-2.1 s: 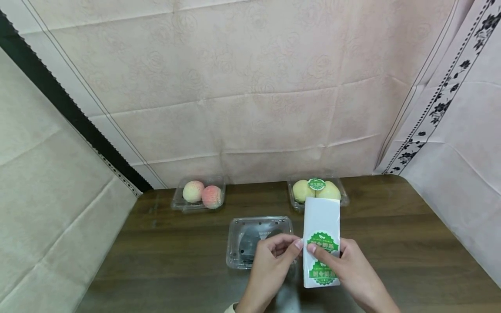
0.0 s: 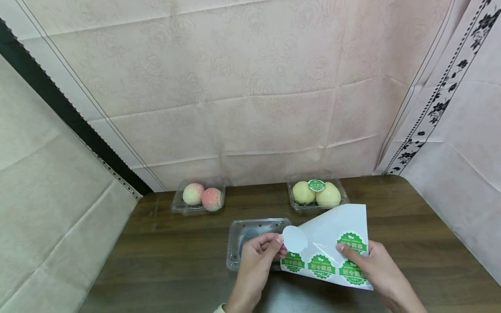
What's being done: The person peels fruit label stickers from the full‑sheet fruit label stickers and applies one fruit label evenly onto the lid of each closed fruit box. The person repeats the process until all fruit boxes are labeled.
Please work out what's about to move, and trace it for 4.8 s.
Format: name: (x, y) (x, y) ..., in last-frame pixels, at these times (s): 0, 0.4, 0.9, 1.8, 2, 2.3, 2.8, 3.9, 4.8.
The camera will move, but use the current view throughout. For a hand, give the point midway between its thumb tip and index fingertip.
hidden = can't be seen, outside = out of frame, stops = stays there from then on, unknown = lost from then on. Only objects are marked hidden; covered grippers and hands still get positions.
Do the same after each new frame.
white sheet of green fruit labels: (327, 248) (343, 246) (337, 250) (334, 252) stops
round green fruit label sticker: (294, 239) (282, 236) (270, 235) (270, 230) (269, 229) (267, 228) (274, 218) (269, 232) (263, 233)
left hand: (283, 239) (270, 238) (259, 237) (263, 240) (263, 241) (266, 242) (274, 239) (260, 238) (253, 238)
right hand: (335, 245) (351, 243) (349, 245) (276, 249) (267, 246) (266, 244) (273, 236) (280, 237) (272, 235)

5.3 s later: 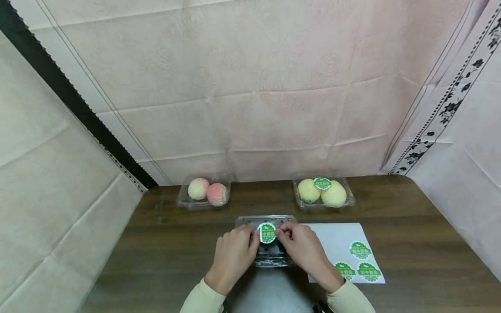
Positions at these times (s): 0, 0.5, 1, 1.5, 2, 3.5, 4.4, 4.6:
left hand: (254, 238) (253, 236) (253, 236) (247, 220) (245, 222) (256, 249) (274, 247) (266, 241)
right hand: (275, 233) (276, 234) (278, 234) (284, 223) (286, 221) (279, 250) (268, 231) (281, 223)

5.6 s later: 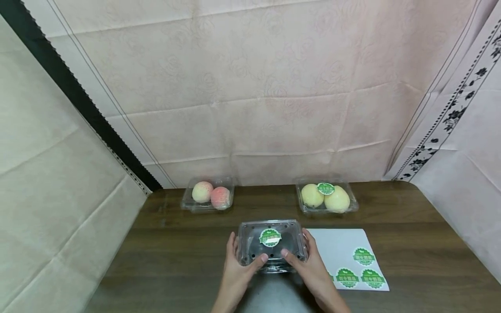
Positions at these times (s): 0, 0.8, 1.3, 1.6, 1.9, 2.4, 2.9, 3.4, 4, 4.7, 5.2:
round green fruit label sticker: (270, 237) (270, 239) (270, 238) (270, 238) (270, 237) (270, 237) (270, 236) (269, 233) (267, 220) (268, 210) (267, 204)
clear plastic box of dark fruit: (271, 246) (271, 246) (271, 247) (271, 247) (271, 246) (271, 245) (271, 245) (270, 242) (268, 228) (269, 219) (268, 212)
left hand: (247, 243) (248, 247) (249, 247) (249, 247) (248, 247) (251, 249) (252, 250) (249, 245) (250, 231) (251, 220) (252, 215)
right hand: (292, 238) (292, 243) (294, 243) (293, 244) (291, 245) (293, 244) (290, 245) (286, 240) (283, 229) (285, 222) (285, 216)

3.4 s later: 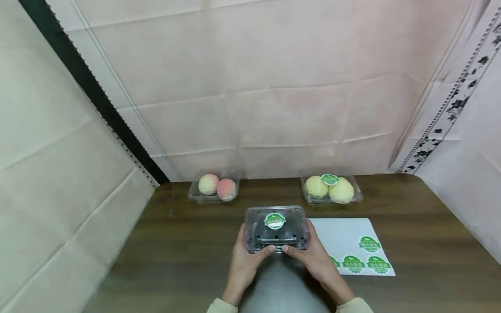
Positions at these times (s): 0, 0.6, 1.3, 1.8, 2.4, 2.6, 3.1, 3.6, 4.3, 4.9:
round green fruit label sticker: (275, 221) (273, 209) (273, 200) (272, 195) (272, 190) (272, 188) (270, 184) (271, 181) stops
clear plastic box of dark fruit: (276, 230) (273, 217) (274, 208) (273, 202) (273, 198) (273, 195) (272, 192) (272, 189) stops
left hand: (255, 233) (256, 220) (257, 210) (257, 205) (255, 200) (255, 199) (254, 195) (255, 192) (255, 190) (254, 186)
right hand: (291, 229) (288, 218) (290, 212) (290, 206) (290, 204) (289, 203) (289, 198) (289, 195) (290, 194) (279, 204)

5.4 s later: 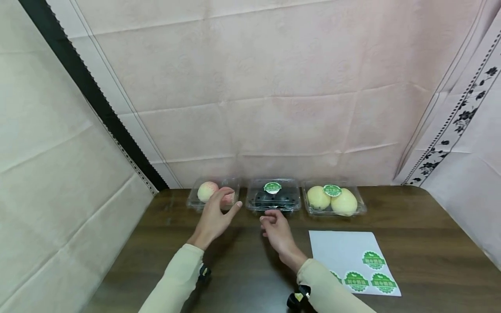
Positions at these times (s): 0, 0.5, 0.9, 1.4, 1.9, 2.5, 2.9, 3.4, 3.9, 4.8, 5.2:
clear plastic box of two pink peaches: (214, 195) (214, 195) (214, 195) (214, 195) (214, 195) (214, 200) (213, 204) (213, 213) (212, 222) (216, 240) (217, 243)
left hand: (236, 197) (214, 197) (199, 192) (187, 187) (187, 189) (184, 194) (185, 201) (178, 210) (177, 219) (183, 236) (186, 237)
right hand: (262, 215) (242, 217) (234, 213) (229, 206) (226, 201) (226, 205) (227, 210) (230, 221) (232, 228) (243, 231) (244, 234)

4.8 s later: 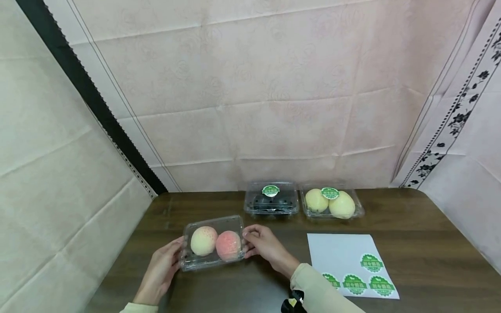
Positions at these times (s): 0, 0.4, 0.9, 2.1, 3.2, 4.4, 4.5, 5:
clear plastic box of two pink peaches: (214, 243) (215, 246) (219, 251) (230, 256) (254, 262) (272, 261) stops
left hand: (181, 239) (184, 241) (188, 245) (200, 247) (221, 251) (238, 252) stops
right hand: (241, 233) (242, 237) (246, 245) (260, 253) (285, 259) (303, 258) (306, 256) (358, 258)

